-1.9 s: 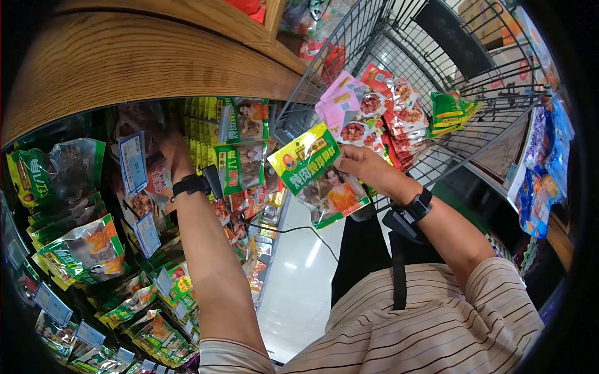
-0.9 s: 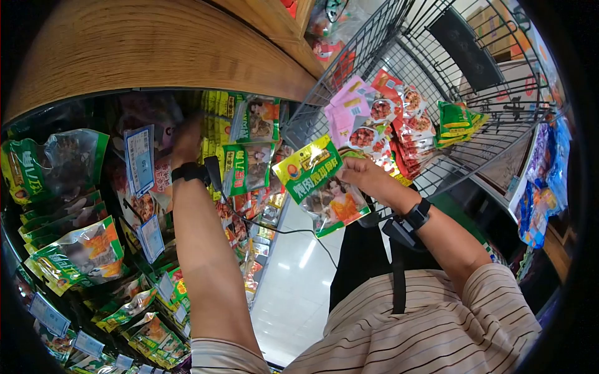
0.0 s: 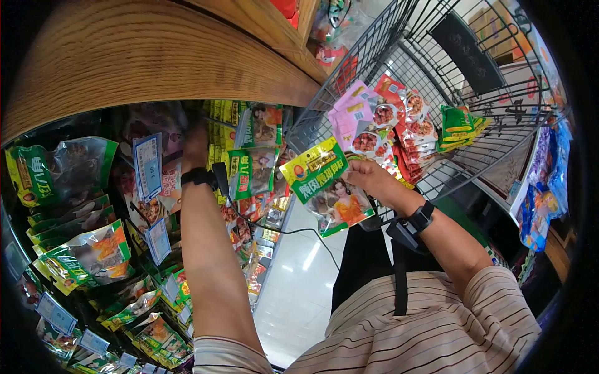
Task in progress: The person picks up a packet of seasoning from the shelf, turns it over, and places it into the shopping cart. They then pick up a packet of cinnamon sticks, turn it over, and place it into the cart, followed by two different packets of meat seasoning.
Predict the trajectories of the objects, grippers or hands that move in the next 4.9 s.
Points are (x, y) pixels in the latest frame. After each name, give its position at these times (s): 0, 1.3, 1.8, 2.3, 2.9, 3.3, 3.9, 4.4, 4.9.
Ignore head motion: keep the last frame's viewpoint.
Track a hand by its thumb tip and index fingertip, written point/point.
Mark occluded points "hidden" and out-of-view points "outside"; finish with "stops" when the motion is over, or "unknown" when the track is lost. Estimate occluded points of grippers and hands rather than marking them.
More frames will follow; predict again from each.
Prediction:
green and yellow meat seasoning packet: (327, 186) (316, 177) (320, 180) (318, 180) (315, 183) (320, 181) (323, 187) (307, 199) (309, 226)
left hand: (196, 128)/(196, 114) (222, 129)/(217, 125) (202, 122)/(201, 125) (220, 133)/(222, 132) (249, 129)/(255, 128) (248, 121)/(252, 119) (222, 141)/(229, 133) (261, 235)/(251, 213) (304, 246)/(303, 230)
right hand: (343, 175)/(341, 180) (334, 166)/(336, 174) (336, 169)/(336, 175) (336, 171)/(336, 176) (334, 170)/(335, 176) (340, 170)/(339, 175) (343, 177)/(341, 180) (330, 186)/(322, 182) (335, 209)/(328, 205)

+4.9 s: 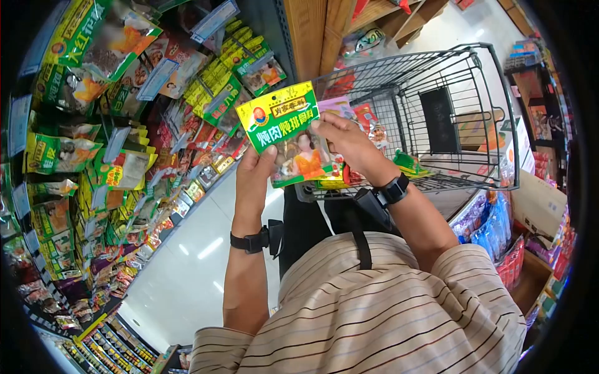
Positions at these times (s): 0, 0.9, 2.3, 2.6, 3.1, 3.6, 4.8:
green and yellow meat seasoning packet: (285, 134) (284, 140) (252, 122) (236, 119) (250, 79) (254, 73) (254, 65)
left hand: (272, 150)/(275, 139) (267, 152)/(270, 143) (237, 126)/(246, 125) (222, 126)/(226, 122) (240, 97)/(241, 103) (244, 81)/(247, 89) (239, 81)/(247, 79)
right hand: (316, 124)/(307, 127) (310, 126)/(301, 129) (266, 117)/(267, 116) (268, 95)/(270, 95) (273, 80)/(274, 78) (283, 98)/(281, 95) (296, 113)/(292, 113)

